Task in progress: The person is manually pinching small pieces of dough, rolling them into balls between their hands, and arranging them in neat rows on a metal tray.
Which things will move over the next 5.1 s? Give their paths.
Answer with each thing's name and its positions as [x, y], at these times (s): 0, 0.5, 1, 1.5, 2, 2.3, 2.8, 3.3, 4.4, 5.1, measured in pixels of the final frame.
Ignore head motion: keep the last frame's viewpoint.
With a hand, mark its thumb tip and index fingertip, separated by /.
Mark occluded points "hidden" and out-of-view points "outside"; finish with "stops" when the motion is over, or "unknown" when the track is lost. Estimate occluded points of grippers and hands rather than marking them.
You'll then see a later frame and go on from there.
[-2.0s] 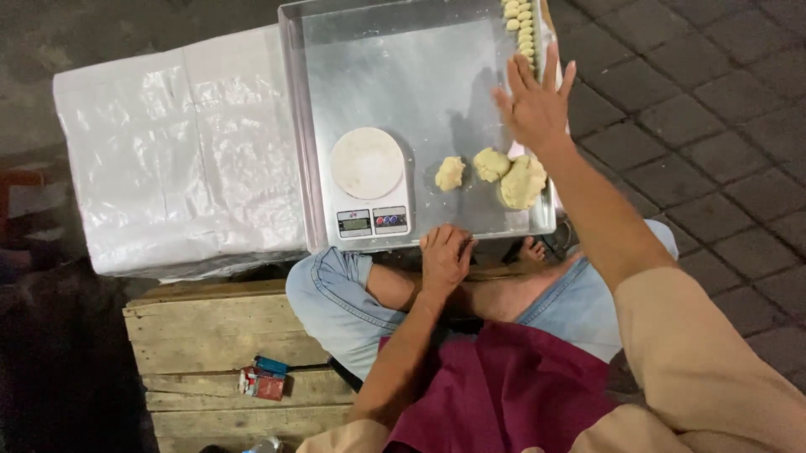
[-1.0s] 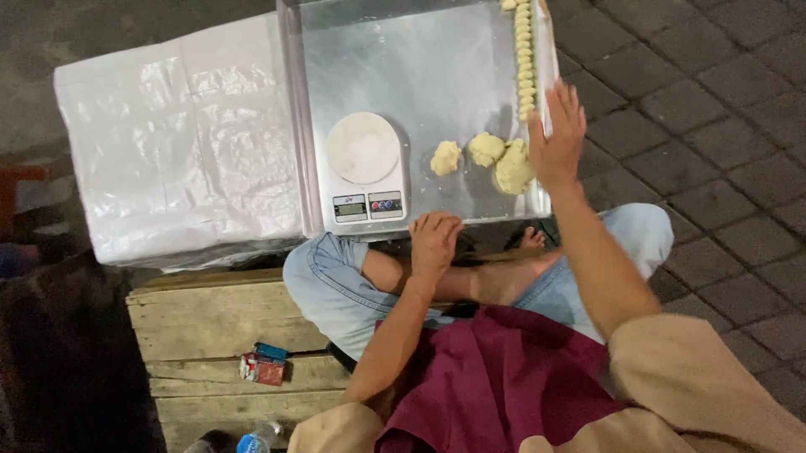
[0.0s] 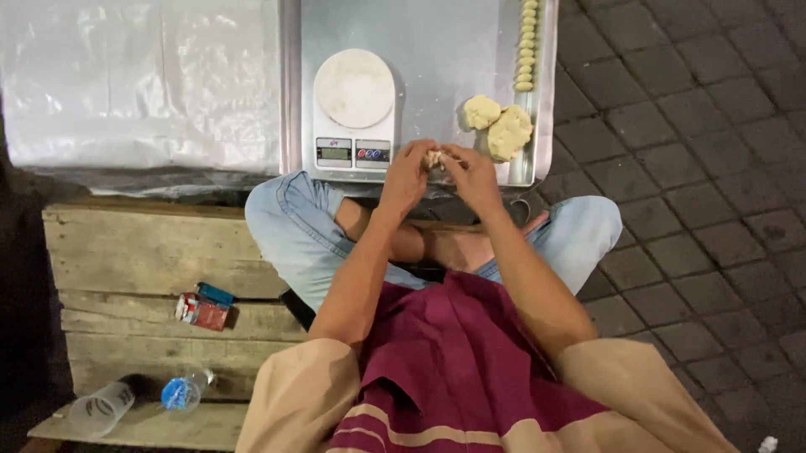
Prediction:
tiny dough piece: hidden hidden [446, 152] [442, 151] [363, 102] [355, 87] [436, 150] hidden [443, 199] [450, 194]
left hand: [426, 166]/[434, 143] [425, 161]/[431, 142] [429, 159]/[436, 149] [441, 153]/[442, 142] [370, 107]/[367, 95] [357, 89]/[348, 83] [436, 157]/[440, 145] [438, 167]/[440, 156] [436, 194]/[436, 188] [445, 198]/[444, 188]
right hand: [442, 159]/[448, 146] [433, 155]/[437, 155] [447, 153]/[449, 150] [446, 152]/[448, 141] [450, 149]/[451, 139] [451, 149]/[451, 141] [445, 150]/[447, 142] [441, 158]/[449, 156] [445, 202]/[449, 192] [448, 203]/[454, 189]

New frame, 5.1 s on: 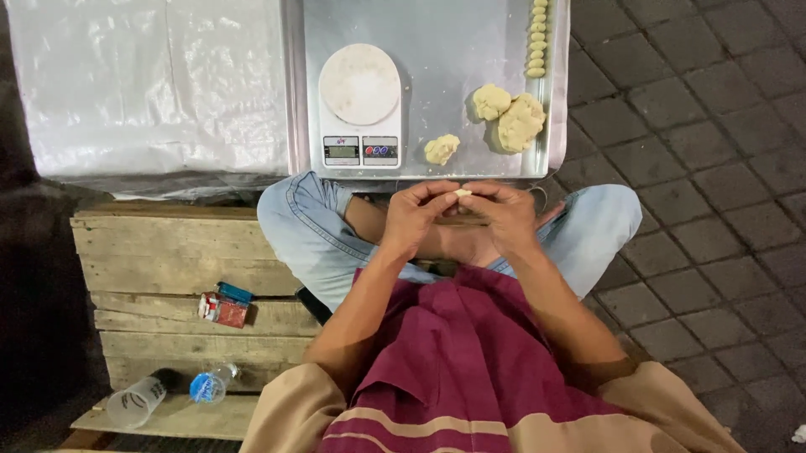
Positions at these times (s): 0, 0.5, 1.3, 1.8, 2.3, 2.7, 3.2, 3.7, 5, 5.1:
tiny dough piece: [462, 193] [462, 194] [469, 219] [468, 196] hidden hidden hidden hidden hidden hidden
left hand: [457, 198]/[456, 187] [466, 200]/[463, 193] [468, 224]/[467, 203] [464, 201]/[461, 193] [461, 188]/[472, 207] [473, 220]/[481, 217] [442, 159]/[495, 153] [389, 185]/[430, 187] [424, 186]/[457, 172] [417, 194]/[450, 145]
right hand: [461, 202]/[467, 187] [462, 205]/[471, 193] [479, 211]/[474, 214] [473, 203]/[473, 193] [461, 203]/[467, 191] [480, 187]/[483, 123] [438, 244]/[446, 145] [436, 254]/[462, 118] [457, 257]/[449, 157] [467, 240]/[481, 130]

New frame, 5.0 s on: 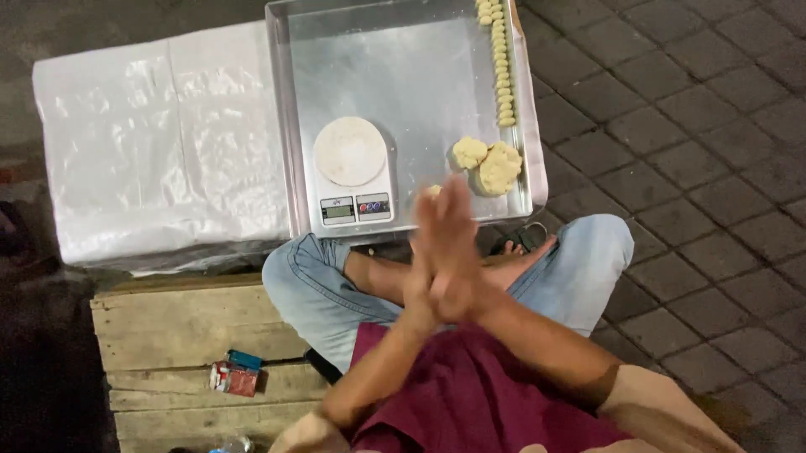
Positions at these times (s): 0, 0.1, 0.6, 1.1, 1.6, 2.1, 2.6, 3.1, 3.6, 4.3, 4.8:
metal tray: [402, 108] [402, 108] [402, 108] [402, 108] [402, 108] [402, 108] [402, 108] [402, 108] [402, 108] [388, 120] [391, 134]
tiny dough piece: hidden hidden hidden hidden hidden [459, 240] [462, 155] [477, 70] [471, 53] stops
left hand: [402, 237]/[436, 222] [399, 245]/[426, 199] [400, 248]/[438, 235] [390, 231]/[421, 232] [419, 237]/[443, 223] [436, 219]/[462, 225] [466, 165]/[463, 152] [477, 74]/[476, 64] [470, 69]/[468, 47] [274, 206]/[269, 190] [279, 222]/[274, 219]
right hand: [426, 293]/[407, 211] [434, 277]/[432, 186] [413, 274]/[414, 192] [409, 287]/[396, 214] [406, 234]/[429, 184] [489, 190]/[501, 148] [545, 172]/[541, 171] [560, 184]/[565, 174] [513, 198]/[516, 176] [502, 179]/[508, 163] [515, 188]/[520, 173]

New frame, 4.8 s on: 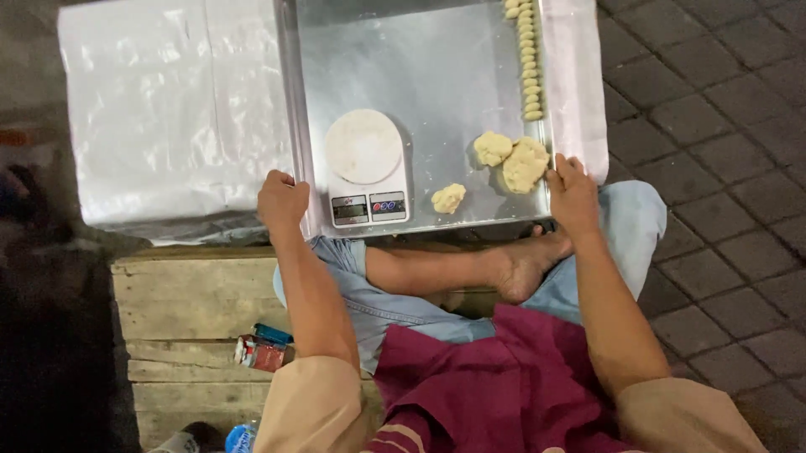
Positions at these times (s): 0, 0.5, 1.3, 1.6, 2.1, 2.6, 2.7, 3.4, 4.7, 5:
small rough dough lump: [447, 198] [447, 198] [454, 176] [451, 173] [442, 173] [435, 174] [433, 174] [421, 175] [442, 169] [459, 174]
tiny dough piece: hidden hidden hidden [467, 179] [485, 163] [366, 146] [366, 144] [479, 176] [492, 185] [492, 193]
left hand: [296, 191]/[292, 187] [447, 184]/[451, 147] [450, 189]/[450, 172] [454, 180]/[447, 166] [440, 183]/[434, 169] [446, 172]/[443, 147] [445, 175]/[444, 149] [471, 178]/[465, 155] [448, 168]/[447, 155] [453, 179]/[453, 172]
right hand: [551, 171]/[557, 154] [460, 214]/[459, 190] [461, 179]/[466, 174] [475, 174]/[481, 171] [486, 169]/[496, 159] [367, 144]/[368, 138] [367, 138]/[365, 134] [483, 183]/[486, 168] [490, 191]/[496, 184] [494, 198]/[502, 194]

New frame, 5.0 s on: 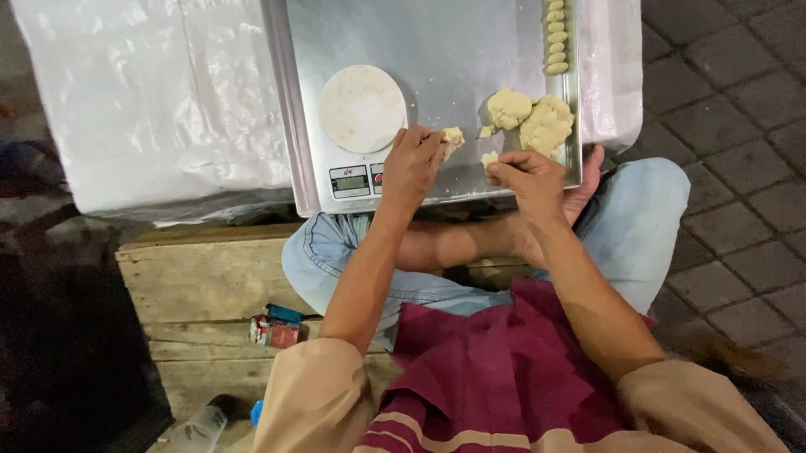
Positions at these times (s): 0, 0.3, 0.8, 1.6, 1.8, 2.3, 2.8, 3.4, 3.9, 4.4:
tiny dough piece: [489, 159] [478, 156] [471, 171] [473, 187] [469, 192] hidden hidden hidden hidden hidden
left hand: [445, 145]/[444, 137] [473, 173]/[474, 156] [466, 175]/[470, 169] [468, 182]/[470, 189] [468, 185]/[475, 201] [448, 206]/[483, 203] [433, 220]/[461, 176] [435, 289]/[443, 228] [434, 260]/[455, 230] [413, 234]/[460, 212]
right hand: [491, 164]/[500, 160] [484, 164]/[487, 159] [473, 176]/[477, 167] [471, 191]/[478, 176] [469, 196]/[474, 189] [481, 249]/[471, 171] [476, 270]/[474, 174] [452, 282]/[455, 181] [432, 316]/[429, 224] [445, 318]/[440, 226]

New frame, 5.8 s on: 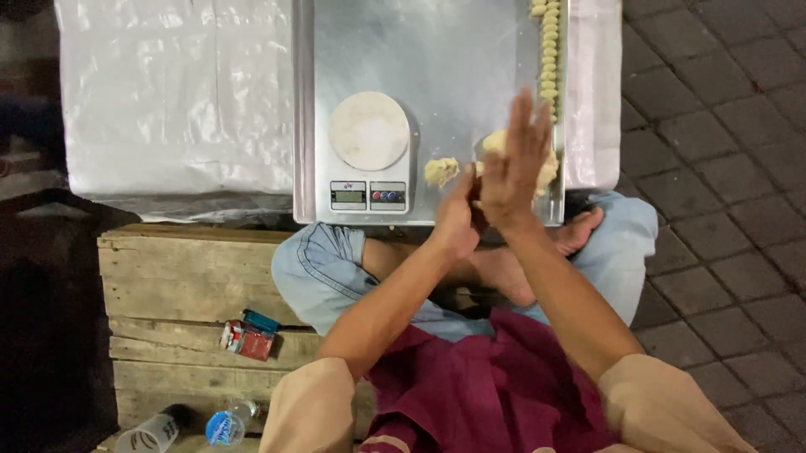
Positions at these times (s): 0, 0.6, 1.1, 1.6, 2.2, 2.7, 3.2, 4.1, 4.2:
small rough dough lump: [441, 171] [441, 171] [441, 171] [441, 171] [452, 152] [451, 146] [439, 138] [413, 123] [413, 123]
tiny dough piece: [477, 204] [483, 128] [537, 5] hidden hidden hidden hidden outside outside
tiny dough piece: hidden hidden hidden hidden hidden [468, 156] [383, 114] [480, 131] [481, 130]
left hand: [463, 165]/[491, 167] [430, 109]/[458, 101] [423, 104]/[431, 95] [440, 127]/[441, 106] [444, 166]/[444, 149] [445, 162]/[447, 142] [459, 159]/[453, 126] [474, 134]/[469, 117] [474, 135]/[476, 132]
right hand: [488, 150]/[510, 98] [476, 130]/[480, 120] [538, 13]/[538, 4] unknown

